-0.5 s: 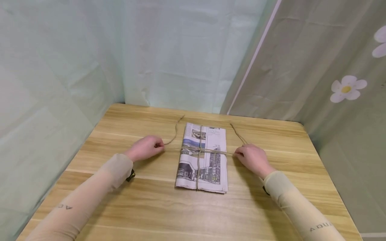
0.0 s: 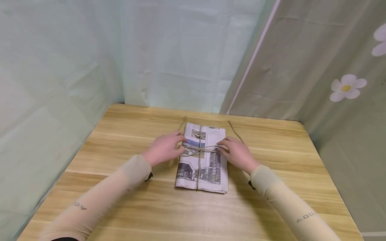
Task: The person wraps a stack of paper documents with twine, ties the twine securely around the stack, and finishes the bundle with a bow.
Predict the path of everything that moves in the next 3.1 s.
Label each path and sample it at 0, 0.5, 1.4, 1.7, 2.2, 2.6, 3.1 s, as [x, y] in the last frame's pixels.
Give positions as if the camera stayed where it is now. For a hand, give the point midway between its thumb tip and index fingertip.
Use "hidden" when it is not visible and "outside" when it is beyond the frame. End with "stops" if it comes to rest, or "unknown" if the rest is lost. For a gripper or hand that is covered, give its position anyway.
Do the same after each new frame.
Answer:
left hand: [179, 147] [182, 150] [176, 151] [177, 151] [162, 141] [166, 141] [176, 138]
right hand: [212, 148] [208, 149] [213, 152] [212, 152] [220, 144] [215, 146] [205, 136]

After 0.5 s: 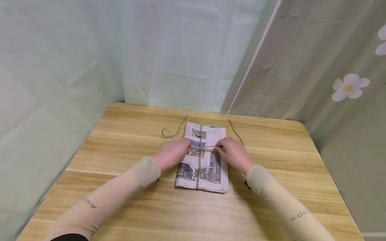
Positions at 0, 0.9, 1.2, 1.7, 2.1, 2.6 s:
left hand: [182, 150] [177, 151] [177, 151] [162, 141] [166, 141] [176, 137]
right hand: [209, 149] [213, 151] [212, 152] [220, 144] [216, 145] [205, 136]

